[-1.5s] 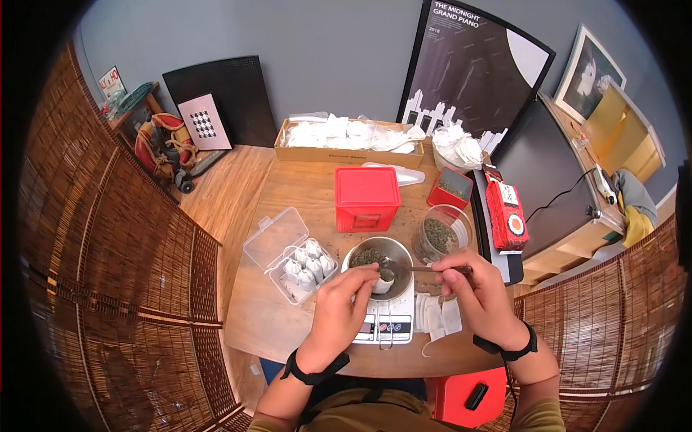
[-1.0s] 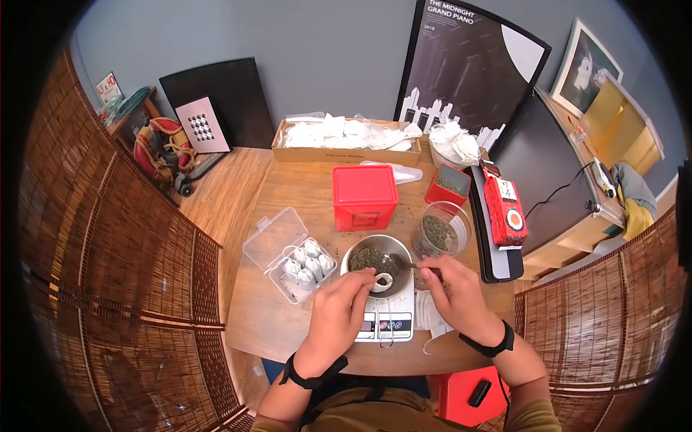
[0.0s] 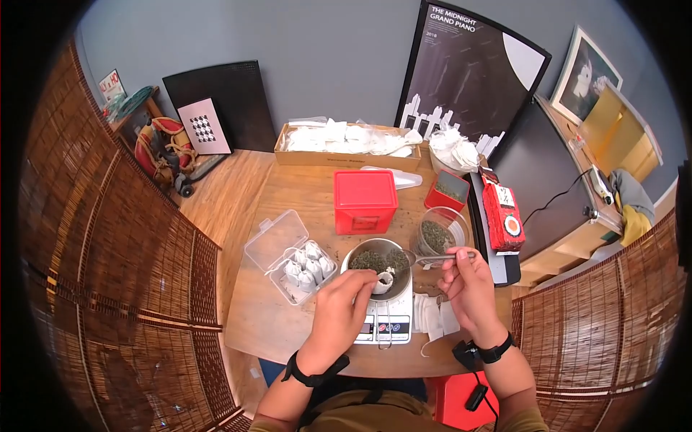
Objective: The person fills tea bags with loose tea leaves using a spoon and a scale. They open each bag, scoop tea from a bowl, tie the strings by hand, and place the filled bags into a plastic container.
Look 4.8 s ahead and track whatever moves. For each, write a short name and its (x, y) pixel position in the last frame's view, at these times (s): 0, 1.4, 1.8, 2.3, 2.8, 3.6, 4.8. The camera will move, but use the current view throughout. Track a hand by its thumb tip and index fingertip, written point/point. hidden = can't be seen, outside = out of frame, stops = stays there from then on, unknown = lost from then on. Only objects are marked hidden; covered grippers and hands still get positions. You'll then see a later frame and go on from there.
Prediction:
metal spoon: (429, 258) (409, 261) (407, 267) (424, 261) (430, 261) (413, 266) (430, 262)
right hand: (463, 250)/(452, 251) (427, 274)/(418, 266) (426, 264)/(415, 263) (455, 254)/(444, 254) (457, 250)/(445, 252) (429, 274)/(423, 268) (465, 249)/(451, 251)

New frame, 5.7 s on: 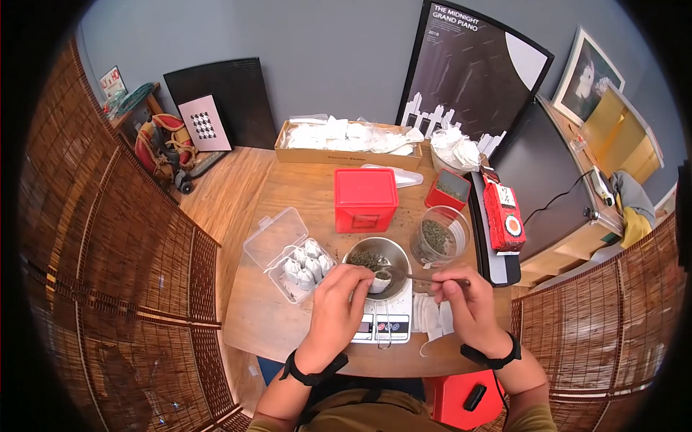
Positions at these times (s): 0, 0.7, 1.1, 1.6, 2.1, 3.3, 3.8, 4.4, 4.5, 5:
metal spoon: (422, 278) (428, 286) (410, 279) (398, 294) stops
white drawstring tea bag: (379, 282) (380, 282) (378, 283) (379, 287) (378, 289) (282, 280) stops
white drawstring tea bag: hidden hidden hidden hidden hidden hidden (451, 317) (460, 316) (458, 326) (392, 367)
left hand: (367, 281)/(369, 276) (368, 282)/(369, 273) (366, 283)/(366, 275) (369, 284)/(373, 282) (364, 287)/(367, 285) (273, 274)/(273, 268) (283, 278)/(281, 273) (352, 338)/(348, 323) (385, 362)/(385, 349) (381, 371)/(386, 363)
right hand: (446, 284)/(437, 277) (448, 294)/(440, 285) (425, 294)/(421, 284) (404, 314)/(409, 289) (393, 307)/(394, 288) (414, 334)/(415, 329) (465, 321)/(467, 316) (462, 332)/(465, 328) (460, 344)/(464, 341) (393, 385)/(407, 375)

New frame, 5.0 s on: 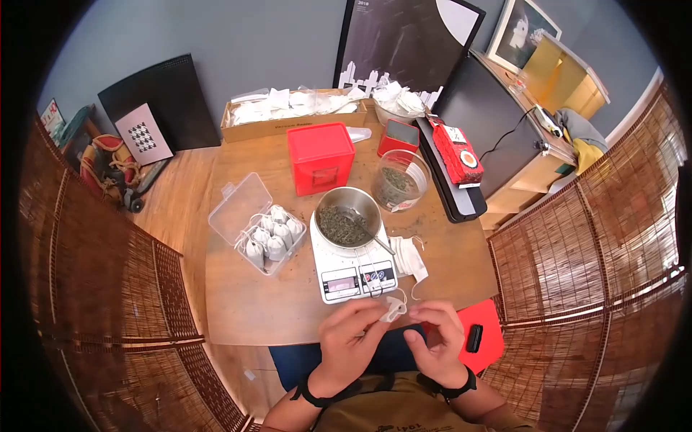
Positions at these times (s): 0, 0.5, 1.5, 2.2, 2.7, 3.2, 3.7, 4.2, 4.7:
metal spoon: (376, 239) (376, 239) (376, 239) (376, 239) (380, 221) (386, 218) (383, 219) (375, 219) (396, 205)
white drawstring tea bag: (395, 310) (385, 305) (395, 324) (375, 308) (332, 274) (317, 231) (314, 231) (330, 221) (351, 222)
left hand: (384, 318)/(387, 308) (383, 325)/(377, 296) (388, 345)/(386, 321) (359, 316)/(358, 306) (310, 283)/(309, 277) (289, 248)/(289, 241) (290, 246)/(288, 244) (315, 218)/(311, 214) (340, 212)/(340, 207)
right hand: (402, 329)/(412, 313) (389, 313)/(392, 301) (401, 342)/(411, 335) (399, 291)/(409, 275) (397, 234)/(392, 221) (398, 226)/(392, 216) (395, 228)/(391, 218) (396, 208)/(385, 214) (429, 198)/(416, 200)

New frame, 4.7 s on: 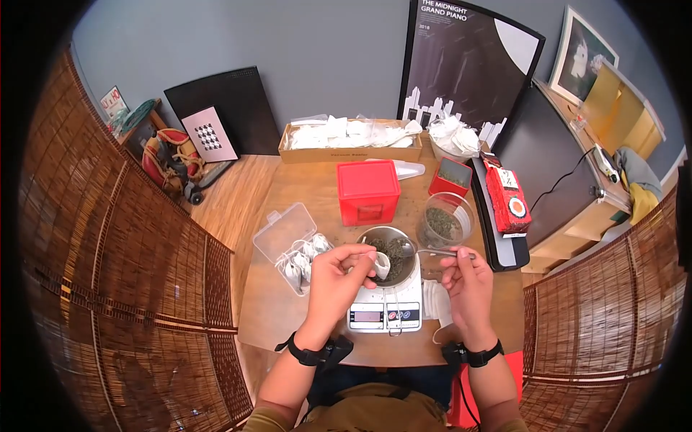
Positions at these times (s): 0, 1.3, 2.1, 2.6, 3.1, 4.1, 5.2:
metal spoon: (432, 251) (415, 262) (436, 250) (424, 251) (416, 270) (413, 262) (429, 256)
white drawstring tea bag: (381, 265) (368, 255) (382, 262) (382, 266) (369, 251) (367, 260) (379, 267)
left hand: (372, 254)/(374, 249) (357, 244)/(358, 239) (373, 251)/(375, 246) (375, 250)/(377, 246) (361, 242)/(363, 236) (356, 251)/(358, 244) (370, 257)/(370, 252)
right hand: (464, 250)/(451, 249) (426, 263)/(419, 258) (466, 248)/(454, 248) (446, 255)/(441, 250) (433, 271)/(429, 267) (427, 269)/(427, 263) (456, 254)/(447, 253)

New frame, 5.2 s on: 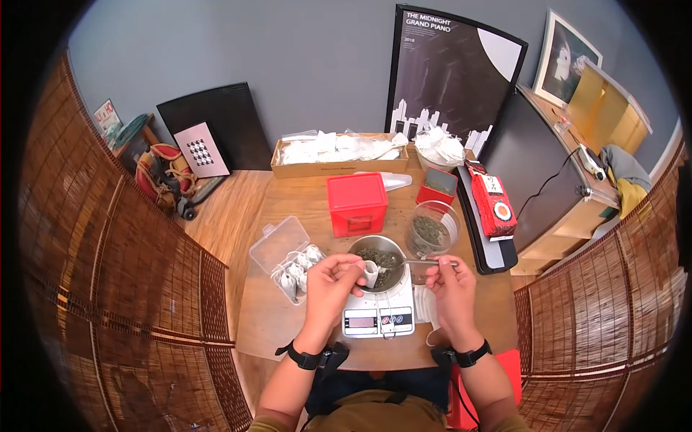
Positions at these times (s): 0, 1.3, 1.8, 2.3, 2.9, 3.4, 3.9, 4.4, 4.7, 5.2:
metal spoon: (417, 261) (396, 270) (417, 260) (415, 257) (408, 262) (394, 273) (421, 259) (411, 257) (408, 267) (401, 281)
white drawstring tea bag: (370, 273) (363, 271) (369, 271) (370, 276) (366, 269) (364, 266) (371, 267) (367, 271) (366, 266) (360, 261)
left hand: (361, 264)/(361, 259) (352, 263)/(353, 259) (360, 264)/(361, 259) (362, 262)/(364, 256) (358, 261)/(359, 256) (354, 258)/(356, 253) (361, 263)/(363, 257) (360, 262)/(362, 257) (357, 260)/(358, 255) (350, 254)/(351, 249)
right hand: (443, 258)/(435, 258) (413, 268)/(407, 267) (442, 259)/(433, 258) (437, 255)/(430, 253) (421, 272)/(421, 265) (412, 269)/(407, 269) (447, 255)/(438, 256) (430, 258)/(424, 255) (421, 277)/(420, 268) (418, 279)/(413, 277)

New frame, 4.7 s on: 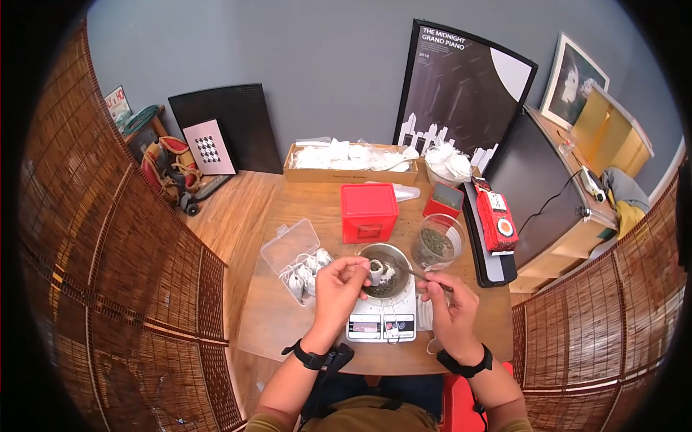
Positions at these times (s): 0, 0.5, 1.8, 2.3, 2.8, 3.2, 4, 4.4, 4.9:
metal spoon: (417, 274) (408, 288) (409, 286) (406, 279) (429, 267) (435, 269) (427, 272) (424, 271) (419, 271)
right hand: (429, 284)/(428, 276) (424, 287)/(419, 284) (415, 290)/(417, 285) (422, 284)/(417, 278) (454, 271)/(445, 267) (460, 269)/(451, 266) (451, 266)/(443, 266) (444, 265)/(438, 264) (434, 273)/(433, 272)

